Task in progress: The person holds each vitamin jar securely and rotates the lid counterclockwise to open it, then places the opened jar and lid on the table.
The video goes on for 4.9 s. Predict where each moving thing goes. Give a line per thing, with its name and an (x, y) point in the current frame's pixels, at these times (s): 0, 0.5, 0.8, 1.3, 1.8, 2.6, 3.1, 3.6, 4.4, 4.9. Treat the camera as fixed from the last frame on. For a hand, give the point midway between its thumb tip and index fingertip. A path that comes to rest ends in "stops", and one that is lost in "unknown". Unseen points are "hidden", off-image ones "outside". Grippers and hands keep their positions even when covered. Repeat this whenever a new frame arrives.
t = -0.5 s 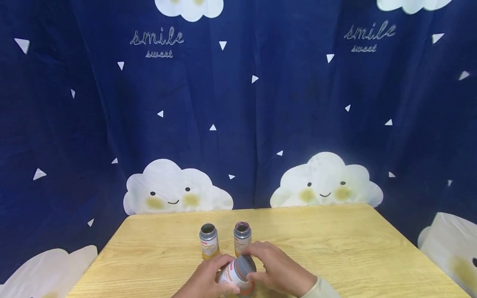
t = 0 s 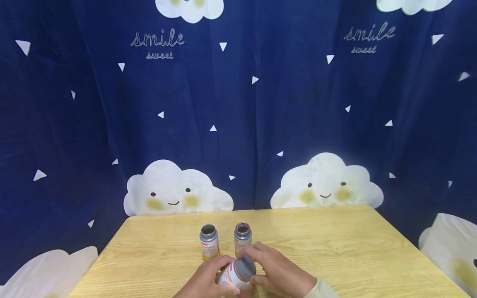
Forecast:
right hand: (246, 270) (243, 261) (249, 259) (247, 265) (247, 266) (242, 264) (248, 268) (244, 266) (243, 262) (248, 269)

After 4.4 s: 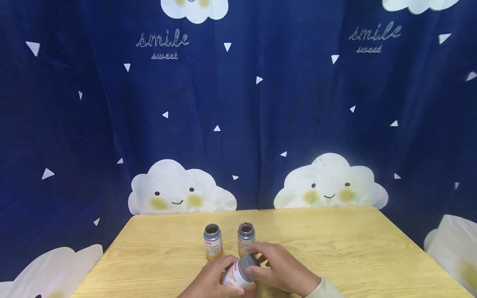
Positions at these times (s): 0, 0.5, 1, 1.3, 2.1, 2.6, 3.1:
vitamin jar with white label: (236, 276) (237, 275) (236, 276) (236, 275) (235, 272) (234, 272) (221, 271)
gray lid with orange inner rim: (249, 266) (249, 266) (249, 264) (249, 264) (257, 256) (266, 247) (273, 244)
left hand: (245, 276) (245, 275) (245, 276) (245, 276) (243, 274) (242, 273) (230, 268)
right hand: (247, 261) (251, 269) (245, 263) (244, 263) (254, 258) (263, 247) (272, 244)

